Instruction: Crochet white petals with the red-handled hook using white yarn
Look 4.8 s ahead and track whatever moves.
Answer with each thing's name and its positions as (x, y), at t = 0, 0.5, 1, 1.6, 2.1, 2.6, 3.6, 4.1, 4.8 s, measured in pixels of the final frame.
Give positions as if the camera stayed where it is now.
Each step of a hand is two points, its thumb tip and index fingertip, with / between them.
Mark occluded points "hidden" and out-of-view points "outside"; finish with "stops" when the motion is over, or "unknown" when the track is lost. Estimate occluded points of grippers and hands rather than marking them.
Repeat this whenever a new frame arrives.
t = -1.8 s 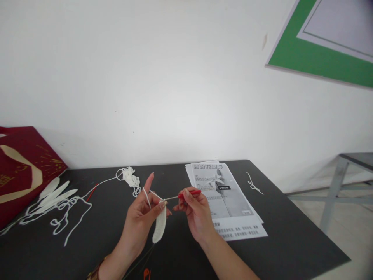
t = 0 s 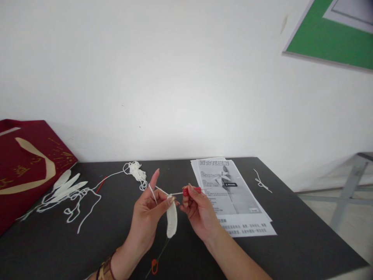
red-handled crochet hook: (190, 191) (192, 191) (203, 191) (201, 212) (195, 218) (188, 230) (192, 213) (192, 218) (194, 219)
white crocheted petal with wire: (171, 218) (172, 219) (172, 222) (171, 217) (170, 214) (167, 210) (171, 210) (172, 215) (172, 212)
right hand: (190, 185)/(184, 189) (191, 185)/(186, 188) (199, 189)/(195, 193) (189, 210)/(185, 206) (184, 213)/(179, 207) (179, 219)/(170, 212) (179, 208)/(175, 203) (182, 211)/(175, 205) (182, 214)/(179, 209)

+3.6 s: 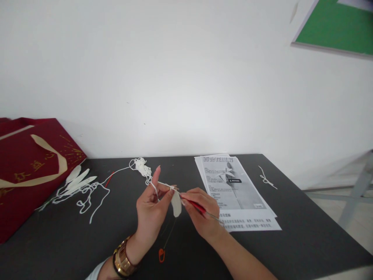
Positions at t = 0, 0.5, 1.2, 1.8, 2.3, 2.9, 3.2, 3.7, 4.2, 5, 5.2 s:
red-handled crochet hook: (197, 206) (197, 210) (199, 211) (206, 207) (212, 201) (210, 194) (211, 202) (210, 198) (208, 214) (204, 200) (202, 218)
white crocheted petal with wire: (176, 203) (178, 208) (178, 205) (177, 206) (169, 224) (166, 229) (163, 232) (162, 235) (166, 224) (182, 211) (182, 207)
left hand: (174, 188)/(160, 168) (176, 189)/(161, 166) (175, 190)/(158, 164) (178, 191)/(164, 164) (180, 205)/(176, 169) (180, 212)/(181, 173) (178, 215)/(182, 175) (179, 219)/(186, 179) (179, 206)/(180, 172) (177, 192)/(159, 164) (177, 190)/(156, 164)
right hand: (185, 202)/(180, 197) (187, 204)/(181, 198) (187, 206)/(185, 202) (194, 205)/(192, 201) (200, 202)/(200, 203) (201, 191)/(200, 201) (201, 206)/(200, 206) (202, 198)/(203, 204) (197, 212)/(192, 212) (194, 200)/(190, 198) (193, 207)/(187, 199)

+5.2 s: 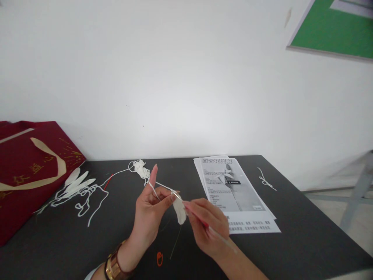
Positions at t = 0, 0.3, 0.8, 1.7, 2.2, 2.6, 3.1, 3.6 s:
red-handled crochet hook: (199, 220) (197, 222) (205, 213) (210, 211) (210, 203) (201, 195) (200, 192) (197, 193)
white crocheted petal with wire: (180, 209) (175, 218) (169, 219) (157, 236) (156, 240) (174, 223) (178, 217) (171, 216)
left hand: (175, 192)/(155, 166) (174, 199)/(168, 169) (171, 199)/(161, 164) (169, 217)/(177, 176) (171, 221)/(180, 179) (179, 206)/(177, 173) (178, 200)/(172, 169) (177, 196)/(168, 171)
right hand: (191, 210)/(184, 202) (196, 225)/(183, 217) (195, 212)/(192, 209) (199, 214)/(197, 213) (203, 202)/(200, 204) (198, 188)/(194, 194) (196, 187)/(192, 190) (195, 186)/(190, 192)

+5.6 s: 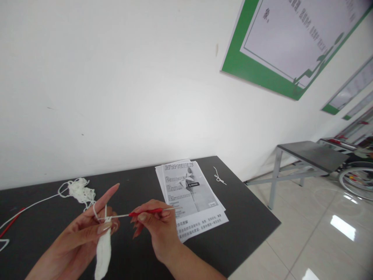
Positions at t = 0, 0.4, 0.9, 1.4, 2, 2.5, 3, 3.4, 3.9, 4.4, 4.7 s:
red-handled crochet hook: (146, 213) (147, 210) (149, 211) (150, 214) (151, 216) (146, 206) (142, 208) (142, 209) (143, 208) (144, 207) (151, 205)
white crocheted petal with wire: (103, 251) (98, 252) (95, 255) (83, 270) outside (99, 257) (105, 258) (107, 258) (105, 262) (103, 267) (100, 269)
left hand: (112, 221)/(114, 188) (109, 220)/(113, 187) (104, 225)/(111, 185) (98, 236)/(113, 188) (92, 251)/(120, 197) (115, 233)/(121, 195) (121, 227)/(124, 194) (122, 228)/(125, 195) (122, 231)/(126, 195) (122, 233)/(128, 198) (122, 233)/(128, 199)
right hand: (136, 215)/(135, 213) (141, 212)/(140, 211) (144, 212)/(141, 213) (145, 214)/(142, 215) (146, 220)/(144, 220) (144, 200)/(140, 204) (140, 202)/(137, 206) (140, 203)/(137, 207) (142, 200)/(139, 207) (143, 199)/(139, 207) (147, 199)/(145, 207)

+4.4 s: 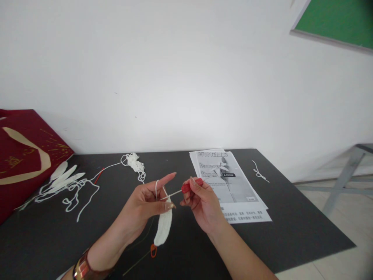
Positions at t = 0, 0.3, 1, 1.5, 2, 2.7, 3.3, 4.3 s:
red-handled crochet hook: (191, 185) (199, 185) (196, 186) (195, 186) (205, 190) (191, 226) (188, 222) (203, 210)
white crocheted petal with wire: (164, 224) (162, 225) (168, 223) (167, 226) (165, 226) (167, 213) (169, 209) (163, 209)
left hand: (175, 202)/(176, 175) (176, 202)/(176, 175) (175, 202)/(173, 172) (175, 204)/(173, 176) (175, 203)/(174, 179) (172, 194)/(165, 171) (168, 190)/(161, 167) (171, 193)/(171, 191)
right hand: (191, 178)/(186, 185) (196, 178)/(192, 186) (193, 180)/(190, 184) (194, 179)/(190, 184) (200, 186)/(196, 191) (181, 224)/(172, 217) (176, 222)/(171, 218) (193, 209)/(185, 205)

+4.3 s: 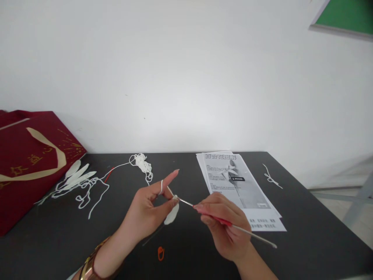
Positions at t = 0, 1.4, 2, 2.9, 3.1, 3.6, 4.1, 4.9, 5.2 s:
red-handled crochet hook: (214, 218) (217, 212) (207, 193) (207, 192) (208, 200) (209, 202) (218, 203) (210, 194) (203, 191)
white crocheted petal with wire: (172, 212) (161, 260) (179, 228) (182, 207) (183, 209) (173, 224) (164, 237) (169, 238) (175, 222)
left hand: (179, 197)/(179, 194) (178, 253)/(193, 226) (186, 219)/(191, 192) (182, 198)/(179, 177) (183, 194)/(177, 175) (179, 204)/(184, 176) (172, 216)/(185, 183) (181, 227)/(189, 194) (183, 211)/(186, 185)
right hand: (203, 215)/(195, 211) (212, 215)/(208, 216) (204, 183)/(199, 192) (202, 186)/(198, 188) (199, 198)/(194, 194) (200, 201)/(199, 198) (214, 203)/(209, 201) (210, 187)/(205, 193) (203, 184)/(198, 187)

